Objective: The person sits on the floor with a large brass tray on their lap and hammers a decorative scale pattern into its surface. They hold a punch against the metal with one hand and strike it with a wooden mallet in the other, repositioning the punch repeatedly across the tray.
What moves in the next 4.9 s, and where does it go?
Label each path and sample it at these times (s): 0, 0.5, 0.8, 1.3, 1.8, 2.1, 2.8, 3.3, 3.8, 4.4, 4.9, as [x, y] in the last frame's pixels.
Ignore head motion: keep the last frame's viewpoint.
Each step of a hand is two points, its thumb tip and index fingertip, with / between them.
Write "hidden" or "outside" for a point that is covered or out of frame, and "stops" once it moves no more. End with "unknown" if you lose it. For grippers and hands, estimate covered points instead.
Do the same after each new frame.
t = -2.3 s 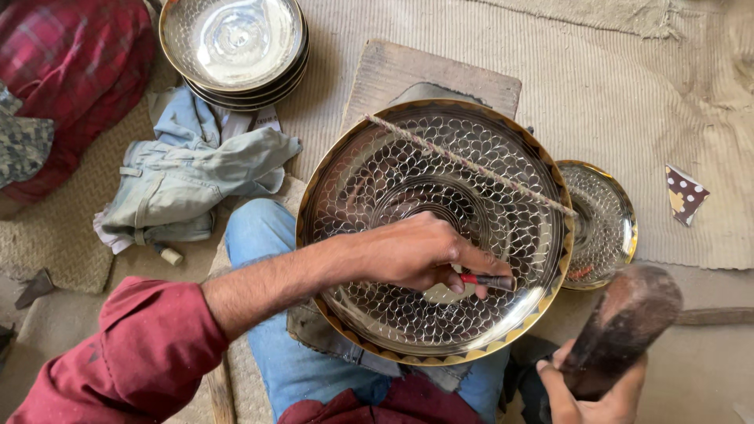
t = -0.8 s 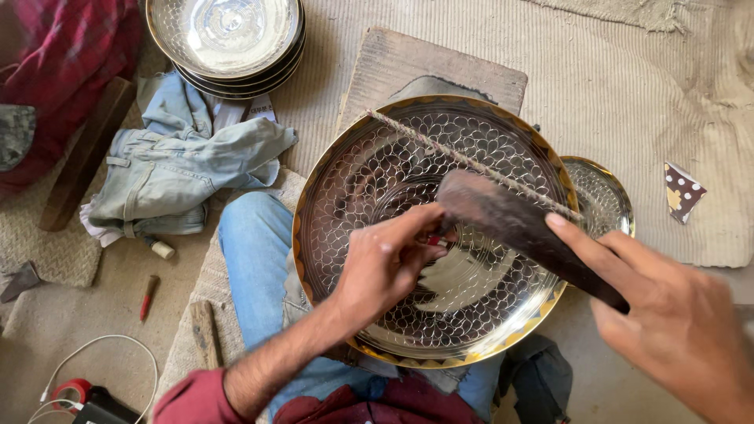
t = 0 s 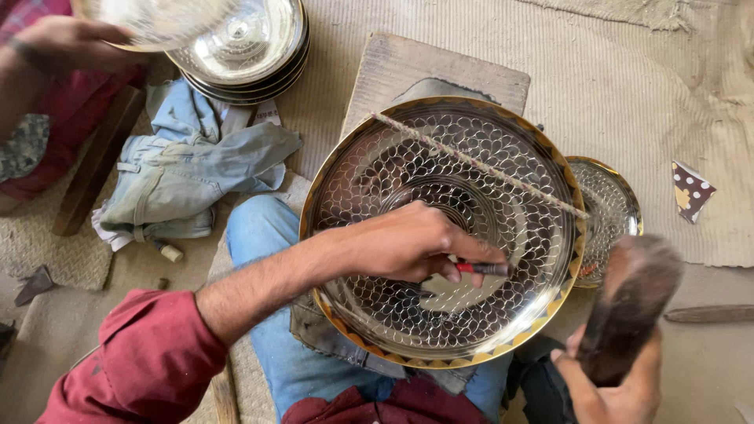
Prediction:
dark wooden mallet: [627, 311] [614, 262] [615, 219] [507, 229] [481, 222] [512, 232] [614, 351] [577, 335] [605, 350] [590, 333] [551, 315]
metal punch with red band: [483, 269] [474, 251] [453, 234] [414, 243] [395, 241] [387, 226] [495, 265] [497, 278] [494, 290] [496, 274] [492, 281]
left hand: [459, 277]/[510, 260] [450, 268]/[493, 234] [431, 255]/[460, 219] [425, 251]/[418, 221] [417, 252]/[396, 237] [415, 239]/[392, 214] [475, 280]/[522, 255] [470, 286]/[527, 273] [466, 292]/[528, 289] [469, 282]/[525, 262] [467, 288]/[523, 271]
right hand: [566, 349]/[617, 305] [580, 331]/[628, 250] [598, 295]/[662, 200] [601, 273]/[554, 189] [594, 268]/[505, 188] [598, 286]/[562, 199] [535, 367]/[579, 359] [532, 365]/[591, 339] [528, 364]/[576, 344] [548, 359]/[613, 338] [540, 362]/[594, 321]

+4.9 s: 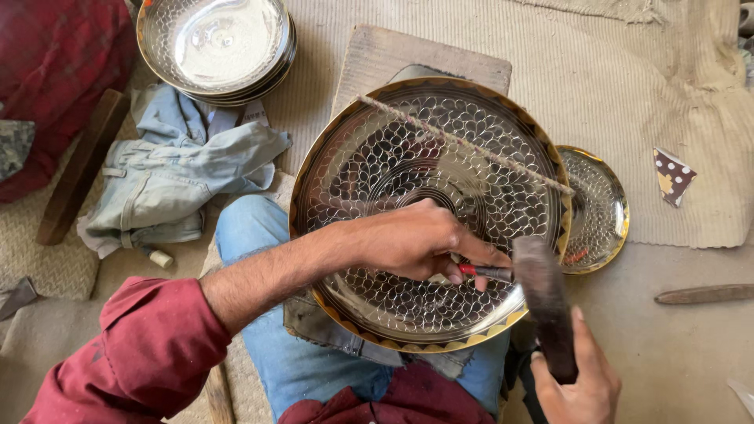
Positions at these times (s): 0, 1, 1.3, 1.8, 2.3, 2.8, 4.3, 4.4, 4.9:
dark wooden mallet: [545, 306] [566, 303] [610, 257] [570, 169] [543, 162] [586, 193] [629, 256] [602, 244] [583, 171]
metal punch with red band: [485, 272] [436, 201] [431, 207] [436, 217] [453, 215] [488, 217] [479, 206] [469, 207] [466, 214]
left hand: [461, 281]/[515, 261] [446, 219]/[440, 177] [451, 226]/[430, 189] [452, 231]/[431, 198] [458, 230]/[449, 196] [480, 242]/[493, 193] [474, 228]/[494, 189] [468, 230]/[480, 189] [462, 224]/[471, 188]
right hand: [537, 354]/[587, 309] [501, 328]/[523, 307] [549, 311]/[583, 290] [598, 238]/[630, 151] [621, 229]/[574, 138] [620, 268]/[606, 187] [590, 309]/[651, 252] [599, 296]/[652, 237] [612, 240]/[622, 141]

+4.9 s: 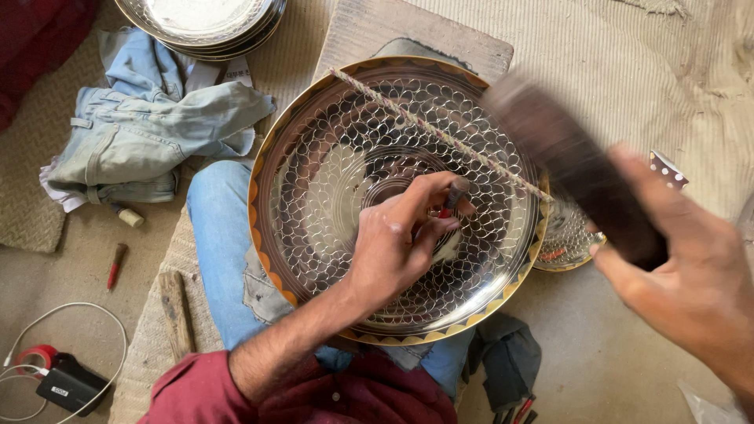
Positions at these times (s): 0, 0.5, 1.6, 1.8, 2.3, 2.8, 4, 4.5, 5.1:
dark wooden mallet: [575, 168] [629, 96] [515, 185] [516, 195] [609, 230] [566, 303] [556, 162] [571, 169] [582, 256]
metal punch with red band: [451, 200] [428, 202] [442, 209] [449, 214] [494, 231] [499, 277] [442, 206] [440, 211] [487, 236]
left hand: [446, 210]/[459, 175] [434, 215]/[429, 184] [446, 220]/[442, 190] [453, 223]/[460, 189] [475, 252]/[513, 211] [465, 284]/[527, 273] [441, 220]/[448, 175] [443, 227]/[442, 181] [466, 252]/[503, 217]
right hand: [593, 241]/[618, 142] [640, 195]/[701, 64] [620, 247]/[554, 152] [607, 253]/[564, 161] [569, 296]/[632, 222] [536, 331]/[611, 302] [602, 242]/[593, 140] [623, 252]/[591, 169] [572, 316]/[610, 254]

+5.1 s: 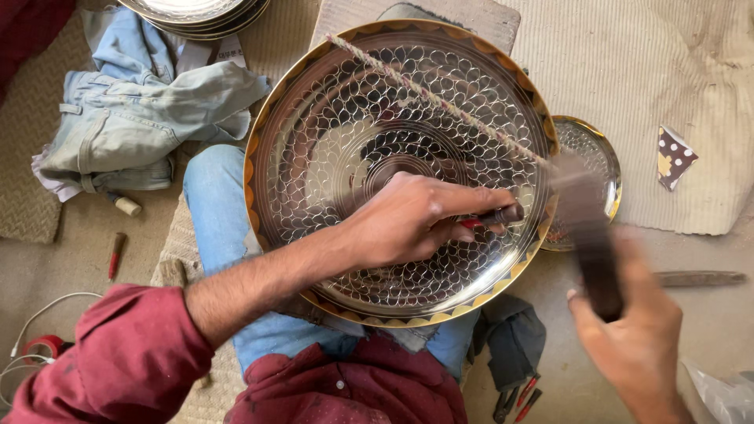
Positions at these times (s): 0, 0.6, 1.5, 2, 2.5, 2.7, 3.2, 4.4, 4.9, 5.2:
dark wooden mallet: [588, 236] [635, 274] [566, 213] [571, 136] [551, 213] [560, 243] [612, 300] [618, 185] [543, 201] [627, 259]
metal punch with red band: [491, 218] [494, 241] [473, 201] [436, 186] [475, 207] [487, 224] [492, 258] [457, 197] [453, 200] [480, 226]
left hand: [470, 234]/[508, 198] [470, 252]/[527, 230] [462, 218]/[493, 175] [439, 204]/[443, 160] [460, 225]/[492, 182] [468, 238]/[512, 205] [461, 259]/[524, 252] [438, 215]/[471, 171] [442, 214]/[467, 171] [462, 246]/[506, 209]
right hand: [576, 296]/[616, 233] [546, 312]/[590, 276] [580, 265]/[643, 188] [607, 227]/[599, 130] [574, 269]/[623, 192] [549, 299]/[613, 243] [523, 323]/[607, 298] [572, 264]/[629, 172] [585, 260]/[607, 171] [550, 305]/[636, 254]

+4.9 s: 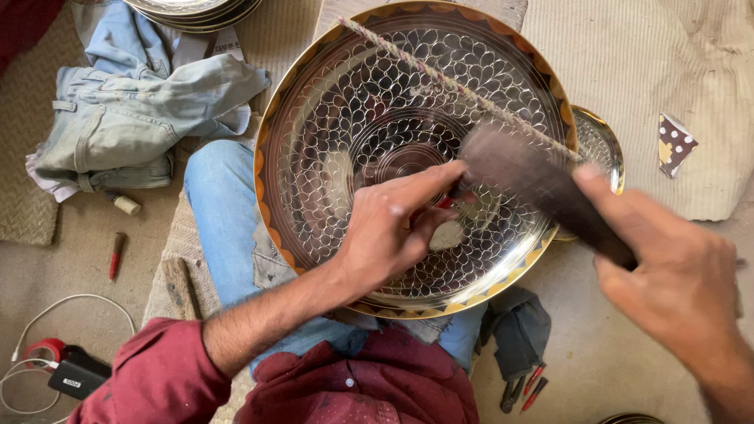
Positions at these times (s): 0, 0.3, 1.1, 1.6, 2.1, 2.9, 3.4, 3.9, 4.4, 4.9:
dark wooden mallet: [545, 191] [630, 247] [548, 304] [662, 292] [547, 205] [551, 254] [612, 341] [622, 281] [561, 204] [614, 191]
metal punch with red band: [456, 192] [484, 217] [491, 256] [490, 227] [460, 195] [480, 230] [482, 273] [479, 219] [453, 196] [460, 205]
left hand: [445, 206]/[470, 161] [466, 238]/[510, 199] [470, 249]/[522, 251] [470, 243]/[519, 210] [439, 215]/[472, 170] [460, 240]/[506, 211] [458, 275]/[512, 284] [452, 234]/[506, 201] [433, 210]/[472, 172] [440, 221]/[473, 183]
right hand: [588, 250]/[609, 159] [553, 295]/[639, 242] [508, 326]/[582, 302] [569, 306]/[695, 289] [572, 264]/[595, 185] [548, 300]/[584, 261] [504, 320]/[560, 313] [546, 308]/[649, 285] [563, 272]/[605, 184] [567, 272]/[634, 182]

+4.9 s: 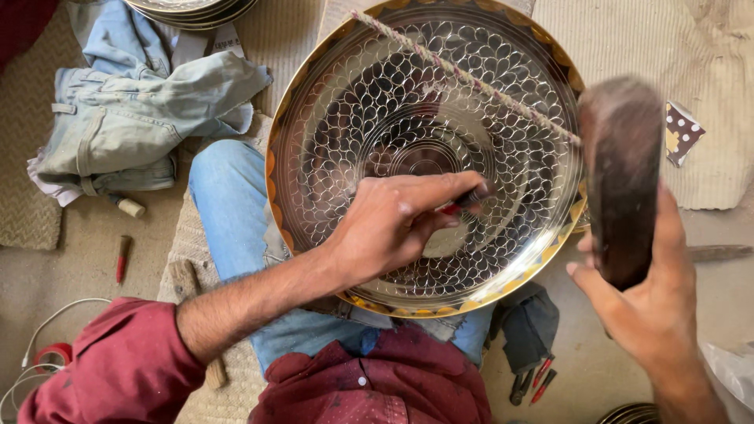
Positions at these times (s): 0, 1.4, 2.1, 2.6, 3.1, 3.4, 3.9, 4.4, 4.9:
dark wooden mallet: [621, 183] [606, 320] [604, 330] [577, 309] [618, 302] [567, 228] [701, 162] [590, 167] [649, 244]
metal punch with red band: [467, 200] [480, 211] [489, 174] [502, 231] [504, 225] [502, 195] [477, 170] [471, 165] [511, 202]
left hand: [446, 216]/[480, 178] [460, 227]/[510, 202] [470, 188]/[512, 155] [469, 236]/[536, 232] [477, 229]/[540, 219] [479, 211]/[531, 175] [453, 192]/[483, 150] [474, 184]/[488, 142] [485, 215]/[541, 181]
right hand: [574, 264]/[642, 172] [522, 316]/[612, 322] [506, 306]/[585, 306] [499, 331]/[575, 327] [529, 319]/[618, 306] [558, 287]/[637, 243] [609, 243]/[658, 207] [618, 243]/[653, 164] [592, 297]/[679, 253]

